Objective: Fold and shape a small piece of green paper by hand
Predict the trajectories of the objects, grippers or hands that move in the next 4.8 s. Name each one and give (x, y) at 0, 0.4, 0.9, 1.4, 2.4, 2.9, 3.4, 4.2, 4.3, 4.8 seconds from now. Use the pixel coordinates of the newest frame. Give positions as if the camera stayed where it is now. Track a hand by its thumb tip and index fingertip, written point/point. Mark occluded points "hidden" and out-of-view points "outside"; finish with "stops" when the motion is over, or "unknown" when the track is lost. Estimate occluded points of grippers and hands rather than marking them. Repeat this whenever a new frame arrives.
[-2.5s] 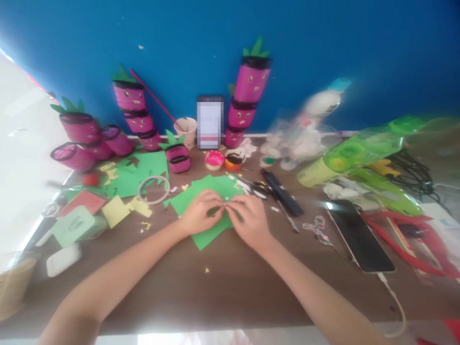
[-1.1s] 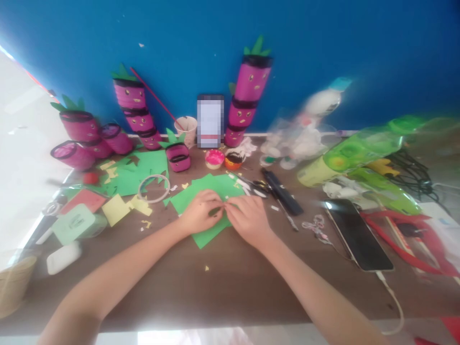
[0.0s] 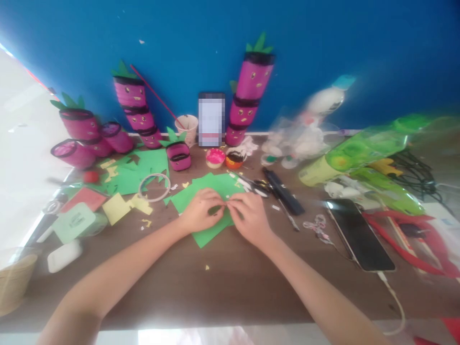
right hand: (231, 204)/(227, 207) (234, 202)/(231, 204) (234, 203)/(232, 206) (233, 204)/(231, 207) (232, 207)/(228, 204) (232, 210)/(227, 206) (232, 209)/(227, 204) (241, 209)/(232, 204) (238, 207)/(231, 205) (232, 209)/(225, 206)

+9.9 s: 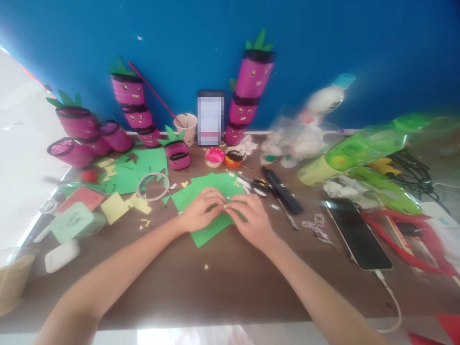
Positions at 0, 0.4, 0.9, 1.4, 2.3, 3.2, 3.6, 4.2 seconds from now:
left hand: (224, 206)/(225, 212) (225, 207)/(224, 214) (224, 207)/(222, 215) (223, 206)/(219, 217) (222, 212)/(219, 220) (222, 211)/(221, 210) stops

